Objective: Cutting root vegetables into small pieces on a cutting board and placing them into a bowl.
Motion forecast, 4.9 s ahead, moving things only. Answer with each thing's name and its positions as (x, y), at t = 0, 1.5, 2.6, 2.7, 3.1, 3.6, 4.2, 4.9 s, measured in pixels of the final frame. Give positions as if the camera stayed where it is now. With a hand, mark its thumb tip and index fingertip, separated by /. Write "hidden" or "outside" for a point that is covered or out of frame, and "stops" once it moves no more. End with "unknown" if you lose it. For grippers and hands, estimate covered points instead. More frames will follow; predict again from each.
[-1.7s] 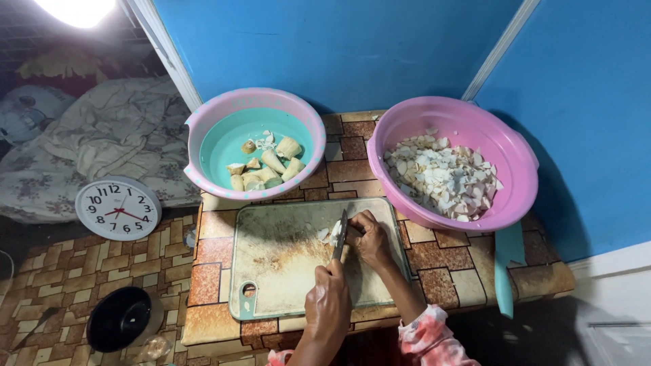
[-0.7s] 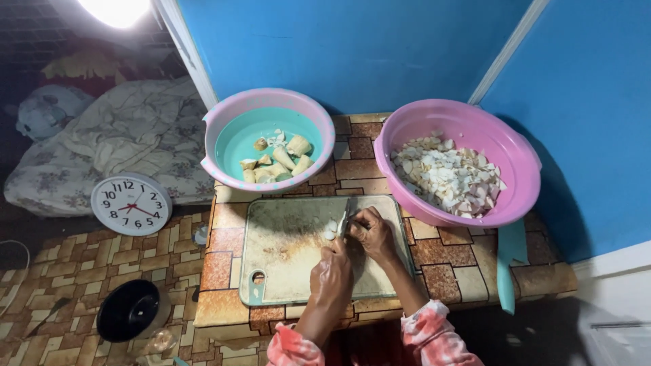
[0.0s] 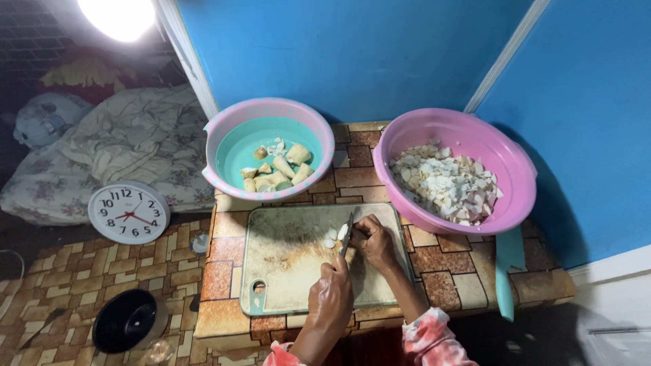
dark-bladed kitchen knife: (345, 240) (326, 244) (330, 234) (330, 238) (326, 261) (308, 269) (318, 262) (331, 271)
left hand: (343, 286)/(335, 253) (326, 263)/(326, 253) (324, 265)/(324, 241) (325, 267)/(323, 244) (321, 304)/(315, 271) (306, 298)/(309, 290) (321, 302)/(321, 294) (322, 318)/(321, 306)
right hand: (345, 233)/(356, 234) (348, 238)/(353, 237) (337, 244)/(322, 233) (333, 252)/(319, 243) (334, 239)/(324, 232) (345, 234)/(355, 220) (347, 244)/(351, 231) (337, 243)/(349, 237)

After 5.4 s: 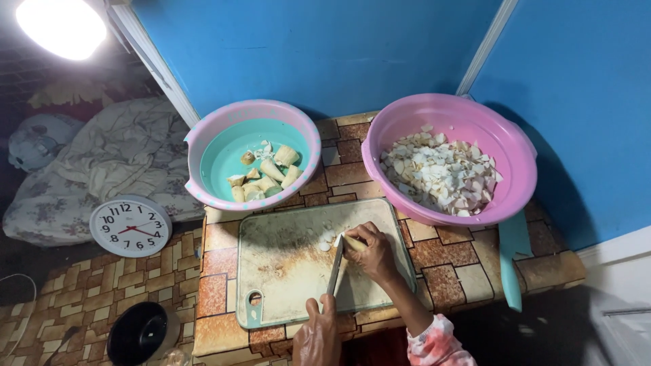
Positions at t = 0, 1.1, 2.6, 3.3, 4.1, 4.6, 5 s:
dark-bladed kitchen knife: (335, 270) (337, 268) (338, 245) (339, 268) (335, 256) (338, 269) (336, 262)
left hand: (324, 316)/(325, 308) (331, 313)/(330, 303) (329, 294)/(331, 260) (330, 313)/(329, 302) (333, 303)/(328, 285) (328, 321)/(331, 308) (332, 315)/(332, 295)

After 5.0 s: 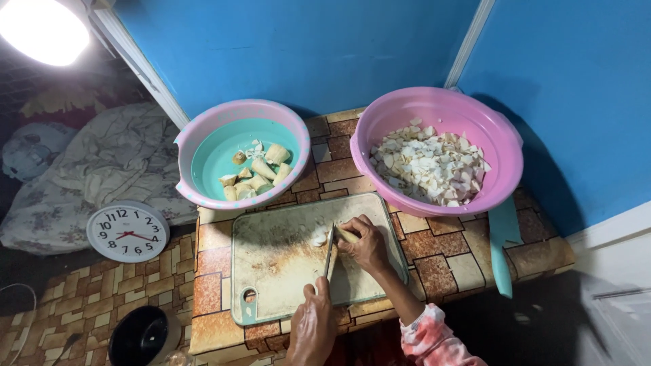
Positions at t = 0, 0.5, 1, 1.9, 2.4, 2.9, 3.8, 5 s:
dark-bladed kitchen knife: (328, 256) (329, 244) (329, 250) (331, 253) (331, 238) (331, 257) (329, 255) (334, 255)
left hand: (325, 308)/(324, 288) (325, 297)/(324, 272) (326, 303)/(324, 278) (325, 301)/(323, 278) (322, 290)/(325, 259) (323, 303)/(323, 284) (325, 304)/(324, 286) (329, 298)/(321, 284)

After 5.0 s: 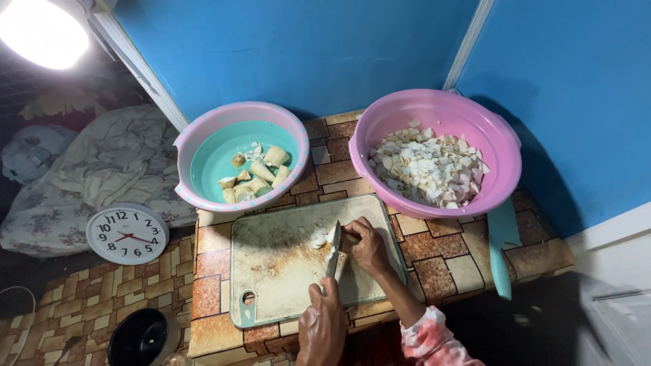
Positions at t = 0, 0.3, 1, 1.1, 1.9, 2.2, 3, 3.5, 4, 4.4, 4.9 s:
dark-bladed kitchen knife: (334, 256) (328, 247) (330, 265) (329, 262) (330, 241) (330, 235) (331, 264) (333, 251) (332, 237) (331, 234) (331, 262)
left hand: (328, 299)/(321, 285) (324, 296)/(322, 275) (323, 313)/(324, 301) (320, 307)/(321, 293) (321, 288)/(325, 256) (330, 283)/(326, 255) (324, 311)/(324, 301) (323, 298)/(322, 278) (321, 285)/(326, 258) (337, 272)/(329, 250) (323, 307)/(320, 294)

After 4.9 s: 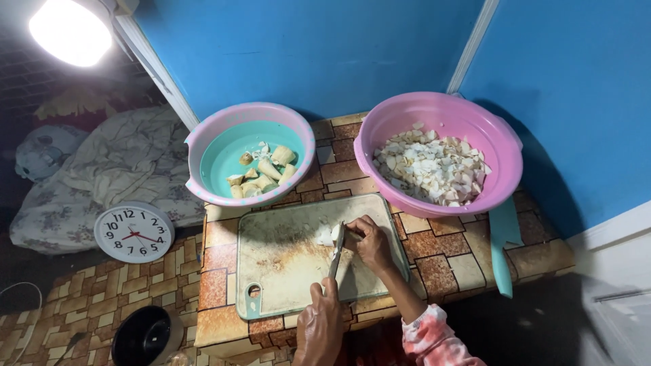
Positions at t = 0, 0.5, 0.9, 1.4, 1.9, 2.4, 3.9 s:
dark-bladed kitchen knife: (336, 257) (335, 249) (331, 252) (334, 255) (334, 237) (334, 244) (330, 250)
left hand: (327, 300)/(324, 288) (329, 290)/(325, 271) (328, 300)/(325, 280) (326, 301)/(326, 283) (324, 286)/(327, 248) (326, 293)/(326, 265) (335, 297)/(324, 279)

